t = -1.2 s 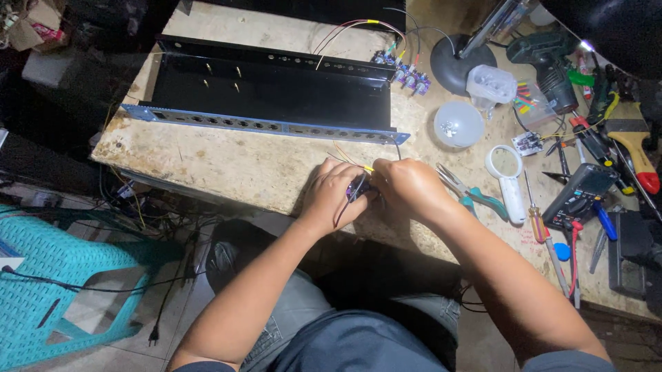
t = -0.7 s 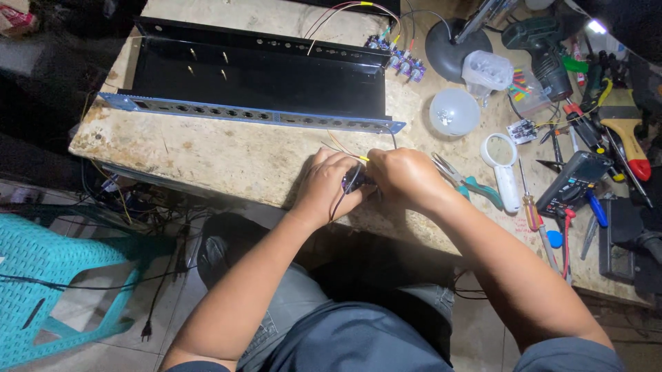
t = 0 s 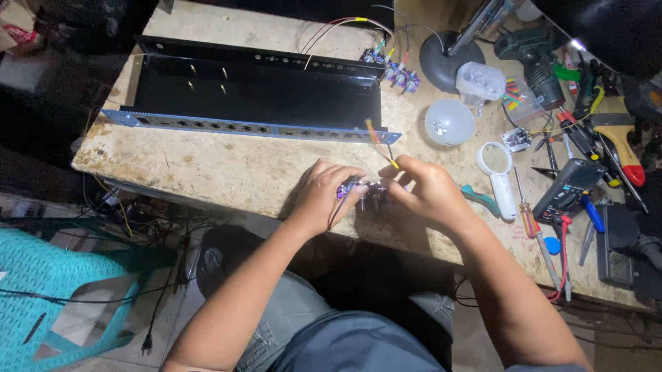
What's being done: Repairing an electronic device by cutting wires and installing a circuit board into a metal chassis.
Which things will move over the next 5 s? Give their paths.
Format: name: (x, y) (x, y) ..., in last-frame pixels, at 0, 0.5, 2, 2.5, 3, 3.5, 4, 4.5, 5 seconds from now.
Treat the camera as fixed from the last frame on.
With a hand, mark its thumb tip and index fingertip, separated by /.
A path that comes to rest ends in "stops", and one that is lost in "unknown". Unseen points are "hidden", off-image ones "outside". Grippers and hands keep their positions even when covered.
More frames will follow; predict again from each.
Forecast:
purple circuit board with potentiometers: (363, 190) (303, 166) (229, 140) stops
short wire bundle with yellow sleeves: (384, 151) (423, 148) (371, 154) stops
purple circuit board with potentiometers and long wires: (391, 69) (391, 69) (391, 69) (390, 61) (404, 63) (402, 55) (381, 66) (281, 152) (270, 153)
left hand: (361, 192)/(363, 177) (279, 144)/(288, 144) (236, 169)/(220, 149) (394, 109)/(394, 80) (406, 83)/(387, 48) (398, 94)/(396, 31) (283, 157)/(276, 142) (247, 162)/(232, 147) (246, 168)/(214, 143)
right hand: (382, 186)/(388, 178) (407, 165)/(411, 163) (402, 60)/(410, 61) (395, 46)/(405, 51) (391, 50)/(393, 52) (402, 39)/(411, 42) (387, 55)/(390, 55) (289, 141)/(298, 142) (290, 140)/(290, 136)

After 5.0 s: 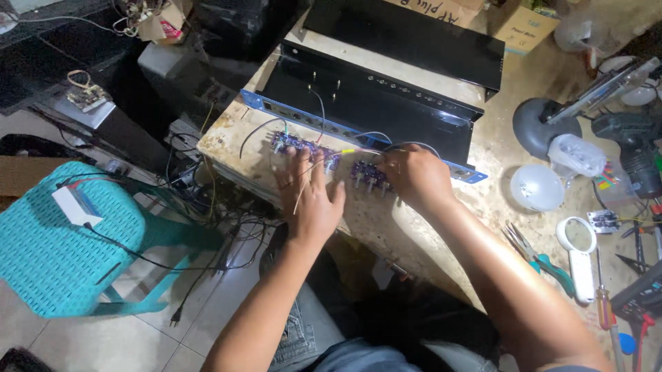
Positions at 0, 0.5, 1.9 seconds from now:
left hand: (340, 183)/(321, 156) (387, 199)/(369, 168) (408, 205)/(378, 165)
right hand: (385, 168)/(384, 164) (383, 163)/(383, 158) (478, 220)/(481, 220)

